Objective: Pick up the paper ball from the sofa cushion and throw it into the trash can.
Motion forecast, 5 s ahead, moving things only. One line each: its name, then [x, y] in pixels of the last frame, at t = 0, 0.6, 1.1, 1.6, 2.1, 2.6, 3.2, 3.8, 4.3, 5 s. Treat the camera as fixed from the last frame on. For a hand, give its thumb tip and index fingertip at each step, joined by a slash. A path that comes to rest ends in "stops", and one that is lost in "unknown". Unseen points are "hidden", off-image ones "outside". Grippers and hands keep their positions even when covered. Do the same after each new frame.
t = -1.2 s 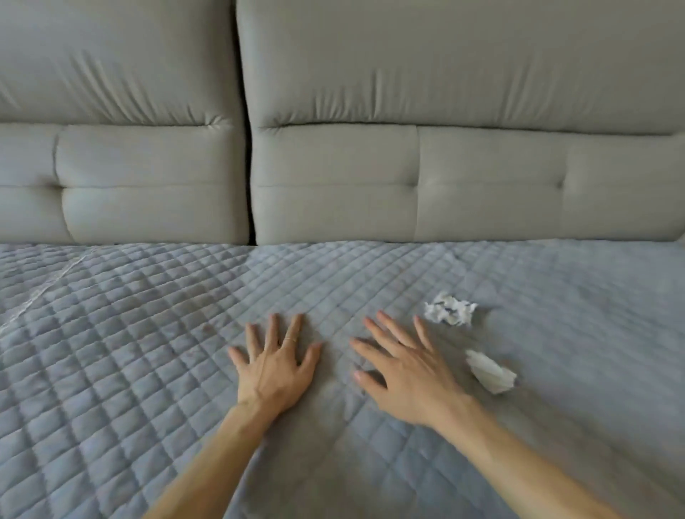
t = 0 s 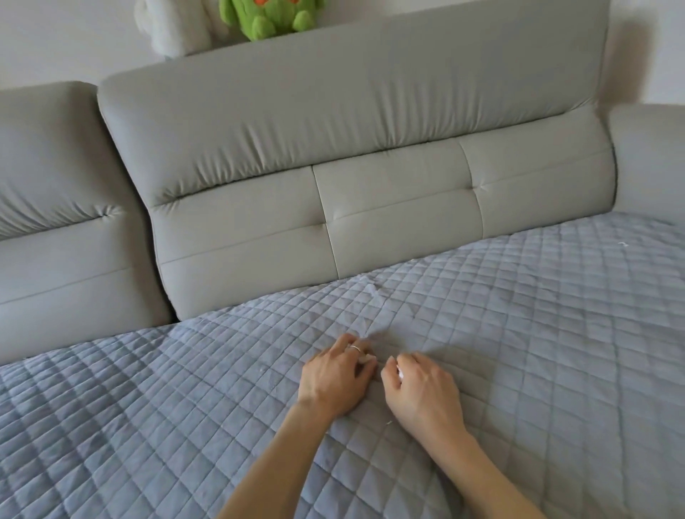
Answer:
crumpled paper ball with dark print: [366, 358] [342, 379] [364, 428] [371, 433] [391, 451] hidden hidden hidden hidden hidden
crumpled white paper wad: [399, 372] [417, 420] [453, 372] outside outside [497, 502] [303, 364] hidden hidden hidden
left hand: [376, 355]/[372, 348] [350, 362]/[335, 393] [402, 418]/[405, 399] [395, 413]/[388, 415] [415, 433]/[407, 432] [391, 446]/[387, 481] [213, 409]/[217, 440] [210, 425]/[209, 455] outside unknown
right hand: [392, 361]/[400, 384] [380, 417]/[378, 414] [434, 348]/[433, 366] outside/[445, 518] outside [458, 479]/[469, 502] [283, 361]/[284, 363] [288, 359]/[291, 372] outside unknown

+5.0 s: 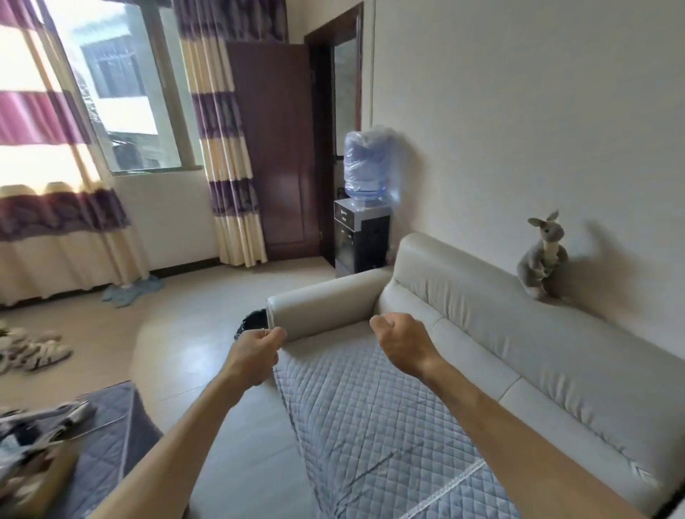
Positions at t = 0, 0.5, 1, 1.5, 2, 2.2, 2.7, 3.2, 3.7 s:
left hand: [281, 337]/[271, 348] [210, 281]/[203, 291] [215, 229]/[205, 233] [190, 230]/[183, 231] [208, 244]/[203, 242] [218, 260]/[214, 259] [229, 290]/[230, 294] [225, 297]/[228, 299] [286, 270]/[290, 266]
right hand: [376, 317]/[392, 340] [283, 265]/[296, 276] [259, 218]/[268, 225] [234, 222]/[238, 226] [237, 241]/[237, 240] [241, 254]/[239, 254] [244, 287]/[241, 288] [239, 289]/[240, 289] [293, 273]/[300, 273]

